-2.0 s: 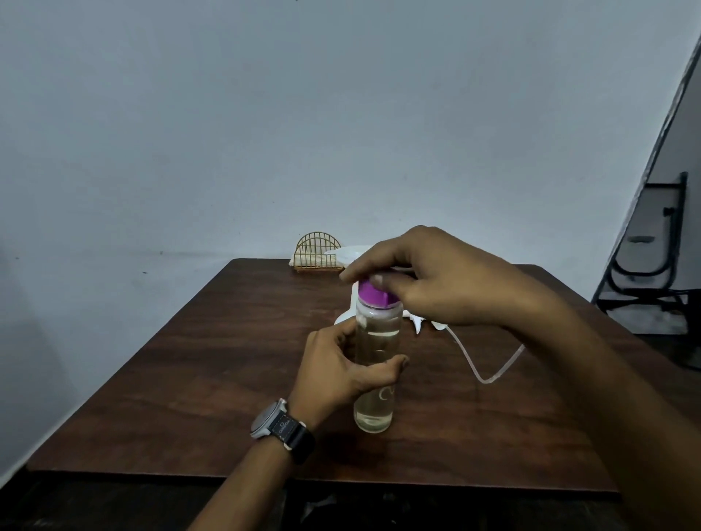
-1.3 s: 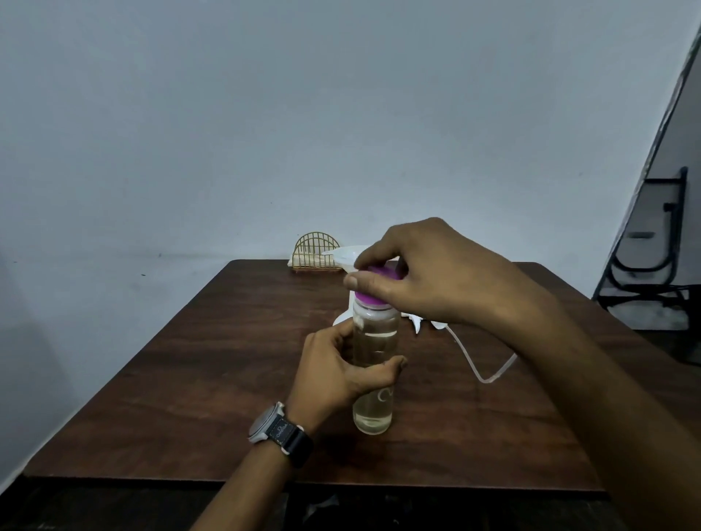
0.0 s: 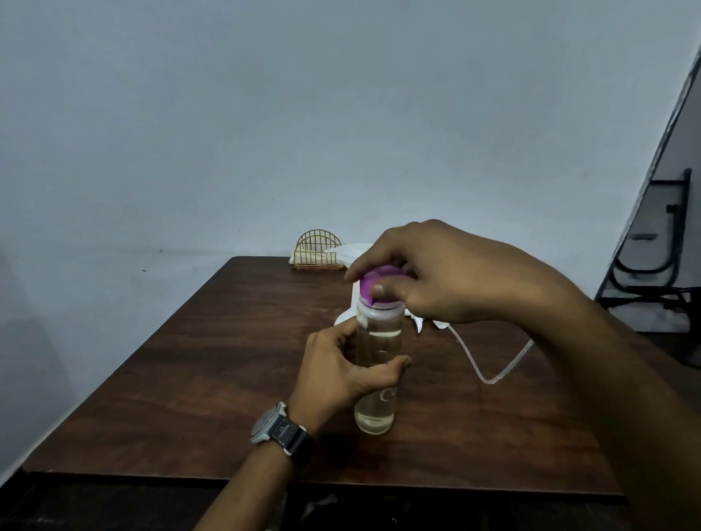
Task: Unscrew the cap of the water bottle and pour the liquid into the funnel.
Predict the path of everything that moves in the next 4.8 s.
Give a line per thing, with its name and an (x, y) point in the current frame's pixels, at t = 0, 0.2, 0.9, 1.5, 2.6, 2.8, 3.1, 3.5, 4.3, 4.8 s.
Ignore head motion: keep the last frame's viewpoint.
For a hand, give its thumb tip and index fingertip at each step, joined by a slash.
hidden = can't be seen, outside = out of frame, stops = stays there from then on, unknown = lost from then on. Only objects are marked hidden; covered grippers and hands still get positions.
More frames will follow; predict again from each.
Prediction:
clear water bottle: (378, 365) (378, 364) (378, 364) (377, 364) (378, 359) (378, 358) (379, 357) (354, 357) (323, 348) (298, 326)
purple bottle cap: (381, 285) (381, 285) (381, 284) (383, 281) (384, 249) (393, 246) (404, 236) (444, 323) (414, 380) (414, 380)
left hand: (404, 358)/(390, 338) (403, 358)/(389, 338) (403, 358)/(390, 338) (405, 358)/(391, 336) (405, 357)/(391, 337) (405, 356)/(391, 335) (406, 356)/(392, 335) (384, 357)/(369, 332) (357, 355)/(331, 320) (326, 327)/(309, 305)
right hand: (370, 288)/(342, 280) (373, 269)/(336, 255) (389, 287)/(341, 280) (340, 288)/(342, 252) (386, 271)/(346, 240) (387, 263)/(372, 225) (396, 258)/(398, 211) (430, 333)/(439, 293) (379, 319)/(415, 274) (348, 253)/(377, 234)

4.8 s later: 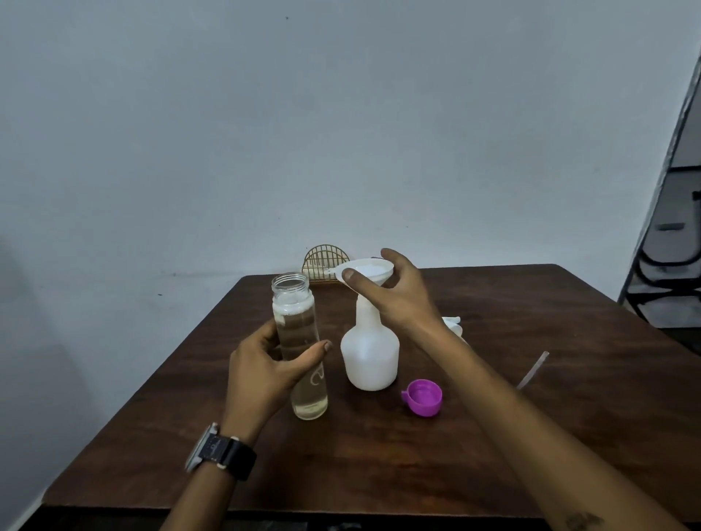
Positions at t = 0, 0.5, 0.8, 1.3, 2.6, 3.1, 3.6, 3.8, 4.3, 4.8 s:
clear water bottle: (301, 349) (279, 318) (286, 289) (291, 287) (289, 281) stops
left hand: (329, 348)/(311, 327) (310, 315)/(290, 289) (313, 292)/(295, 261) (310, 294)/(312, 251) (306, 293)/(310, 249) (307, 293)/(312, 249) (307, 294)/(312, 249) (307, 295)/(310, 251) (307, 294)/(309, 253) (310, 294)/(315, 243)
right hand: (347, 273)/(378, 249) (348, 288)/(375, 260) (350, 286)/(371, 263) stops

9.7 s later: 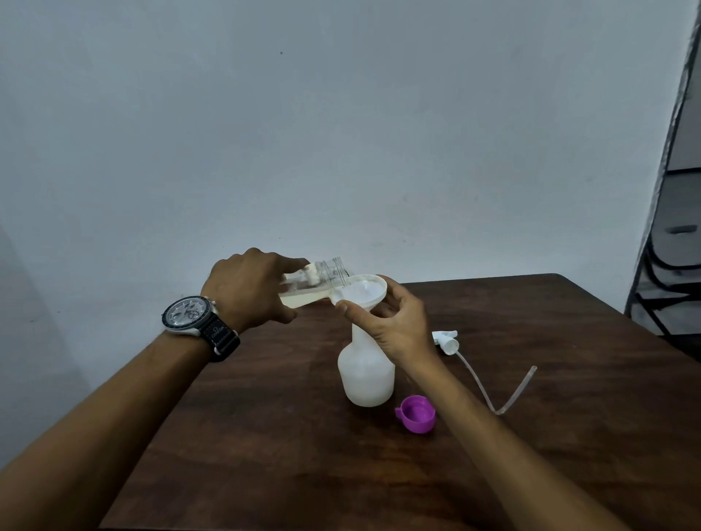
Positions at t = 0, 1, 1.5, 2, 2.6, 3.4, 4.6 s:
right hand: (338, 304)/(357, 279) (340, 308)/(365, 278) (337, 308)/(368, 271) (338, 310)/(370, 273) stops

